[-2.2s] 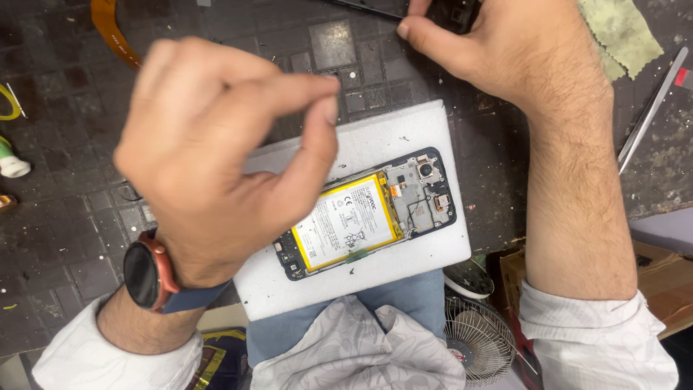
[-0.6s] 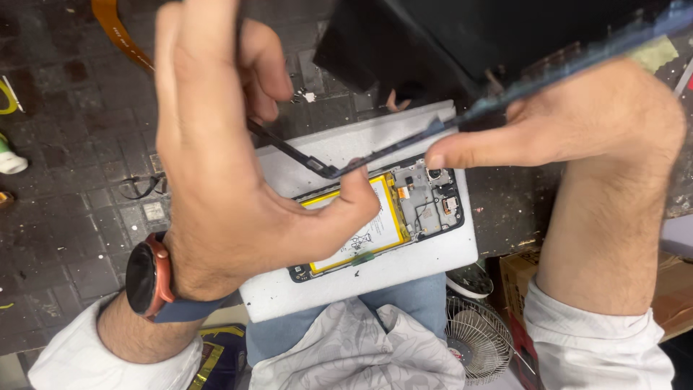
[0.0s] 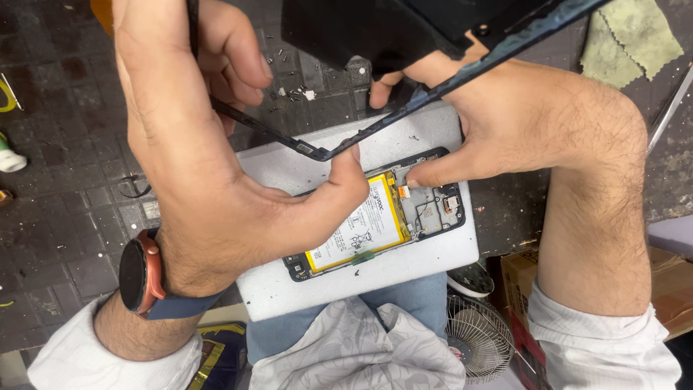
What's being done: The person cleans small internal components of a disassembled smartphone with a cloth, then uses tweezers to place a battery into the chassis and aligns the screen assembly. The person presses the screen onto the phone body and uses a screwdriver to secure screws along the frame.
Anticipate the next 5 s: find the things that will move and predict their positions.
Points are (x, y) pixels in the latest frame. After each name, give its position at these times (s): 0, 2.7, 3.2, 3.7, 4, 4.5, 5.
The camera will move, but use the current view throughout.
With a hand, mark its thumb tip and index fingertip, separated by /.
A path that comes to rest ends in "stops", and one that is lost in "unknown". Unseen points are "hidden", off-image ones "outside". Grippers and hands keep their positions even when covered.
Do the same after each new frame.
black phone midframe housing: (384, 54) (380, 215) (381, 213) (381, 213) (380, 214) (377, 213) (373, 218)
left hand: (313, 158)/(177, 15) (324, 286)/(330, 179) (336, 279)/(331, 168) (346, 276)/(332, 170) (344, 273)/(327, 171) (365, 275)/(356, 192) (355, 283)/(327, 186)

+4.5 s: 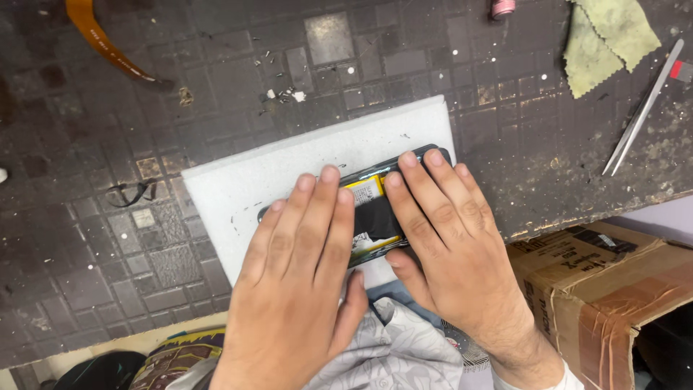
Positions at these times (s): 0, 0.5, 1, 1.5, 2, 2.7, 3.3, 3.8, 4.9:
left hand: (358, 276)/(345, 193) (349, 285)/(316, 187) (348, 274)/(309, 186) (332, 274)/(316, 185) (353, 256)/(338, 168) (368, 261)/(348, 175) (377, 264)/(355, 181) (362, 277)/(353, 198) (362, 262)/(347, 180)
right hand: (383, 249)/(390, 177) (393, 258)/(395, 173) (393, 250)/(388, 170) (386, 238)/(383, 157) (387, 234)/(381, 162) (366, 243)/(369, 158) (376, 249)/(382, 167) (405, 250)/(384, 186) (396, 219)/(379, 172)

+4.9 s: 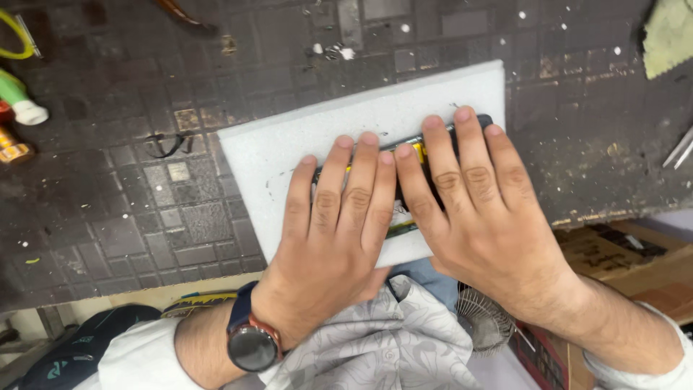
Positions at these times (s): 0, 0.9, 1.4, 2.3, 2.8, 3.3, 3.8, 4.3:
open smartphone with yellow-edged battery: (398, 186) (395, 192) (404, 189) (383, 176) (392, 175) (414, 219) (411, 218) (414, 244)
black phone midframe housing: (402, 192) (400, 194) (410, 191) (391, 166) (398, 167) (423, 210) (420, 210) (423, 242)
left hand: (385, 237)/(383, 149) (407, 274)/(371, 156) (391, 245)/(378, 172) (381, 217)/(372, 192) (381, 191)/(372, 182) (385, 242)/(384, 229) (385, 241)/(391, 230) (394, 263)/(393, 255)
right hand: (426, 196)/(415, 145) (417, 226)/(420, 142) (448, 223)/(439, 164) (424, 177)/(442, 157) (426, 169)/(444, 159) (486, 210)/(528, 191) (483, 200)/(510, 202) (465, 241)/(488, 233)

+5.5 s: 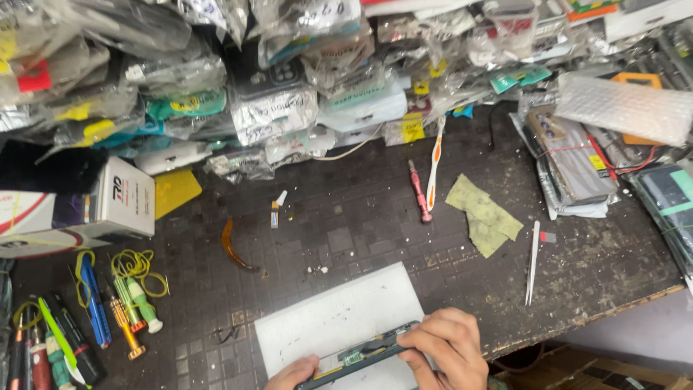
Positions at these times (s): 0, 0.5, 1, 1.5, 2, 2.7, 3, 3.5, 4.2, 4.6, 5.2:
open smartphone with yellow-edged battery: (355, 361) (355, 355) (363, 358) (355, 358) (340, 361) (360, 339) (355, 326) (355, 326) (336, 330) (338, 329) (346, 327)
black phone midframe housing: (363, 358) (362, 353) (370, 356) (355, 352) (340, 358) (356, 337) (352, 325) (353, 324) (331, 327) (334, 326) (343, 323)
left hand: (315, 377)/(317, 359) (327, 362)/(330, 351) (297, 376)/(299, 360) outside/(345, 379) outside/(333, 347) (344, 363)/(332, 334) (346, 341)/(340, 321) (346, 346)/(340, 324) (309, 353)/(299, 339) (318, 351)/(308, 337) (318, 346)/(313, 335)
right hand: (396, 348)/(405, 335) (393, 349)/(405, 334) (391, 349)/(401, 334) (384, 349)/(393, 331) (376, 381)/(385, 352) (409, 326)/(417, 317) (378, 327)/(383, 314) (374, 324)/(381, 318) (345, 340)/(347, 329) (345, 338)/(348, 329) (379, 318)/(388, 312)

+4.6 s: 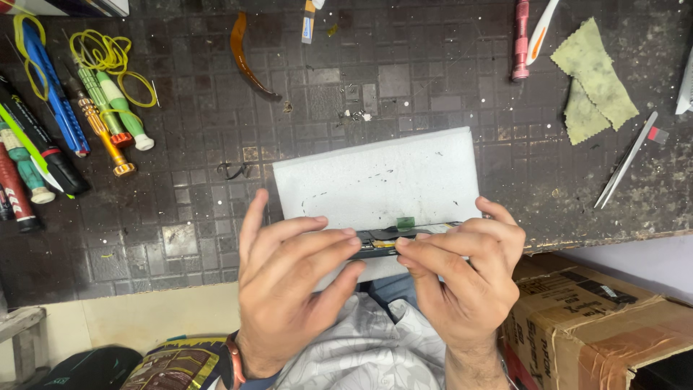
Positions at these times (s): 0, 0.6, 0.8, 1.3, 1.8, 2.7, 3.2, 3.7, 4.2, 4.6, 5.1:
open smartphone with yellow-edged battery: (390, 243) (400, 242) (402, 242) (404, 241) (400, 240) (414, 278) (421, 274) (432, 274) (439, 248) (442, 241) (444, 234)
black phone midframe housing: (384, 237) (396, 236) (398, 237) (400, 236) (396, 236) (410, 279) (423, 278) (436, 279) (446, 243) (449, 237) (452, 230)
left hand: (360, 263)/(352, 248) (359, 257)/(358, 246) (361, 258)/(359, 247) (359, 256)/(355, 245) (356, 254)/(352, 245) (335, 283)/(330, 263) (401, 320)/(394, 305) (418, 316)/(389, 263) (393, 269)/(383, 245) (401, 264)/(392, 239) (413, 252)/(412, 236)
right hand: (392, 252)/(402, 245) (444, 239)/(459, 235) (444, 237)/(460, 234) (446, 245)/(469, 227) (465, 236)/(476, 233) (493, 246)/(493, 242) (452, 286)/(485, 252) (500, 307)/(513, 291) (498, 232)/(514, 221) (501, 224)/(510, 208) (503, 233)/(515, 227)

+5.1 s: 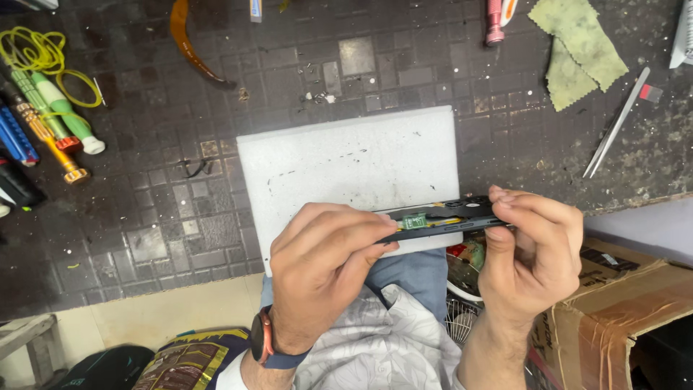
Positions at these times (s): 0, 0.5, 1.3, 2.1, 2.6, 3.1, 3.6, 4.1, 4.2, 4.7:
open smartphone with yellow-edged battery: (427, 221) (427, 221) (427, 221) (413, 243) (366, 249) (369, 212) (377, 213) (361, 205) (355, 205) (332, 209)
black phone midframe housing: (435, 217) (436, 217) (436, 217) (419, 243) (383, 249) (397, 215) (416, 215) (389, 203) (375, 202) (340, 205)
left hand: (391, 243)/(388, 226) (391, 240)/(390, 225) (388, 234)/(389, 222) (352, 322)/(343, 216) (344, 249)/(352, 187) (370, 178)/(375, 157) (395, 190)/(388, 154) (355, 180)/(354, 154) (354, 193)/(344, 154) (342, 213)/(319, 170)
right hand: (492, 217)/(506, 209) (488, 208)/(500, 210) (476, 222)/(489, 214) (456, 243)/(462, 277) (395, 299)/(435, 282) (416, 280)/(414, 255) (424, 265)/(418, 246) (399, 263)/(417, 236) (393, 261)/(415, 243) (381, 261)/(404, 260)

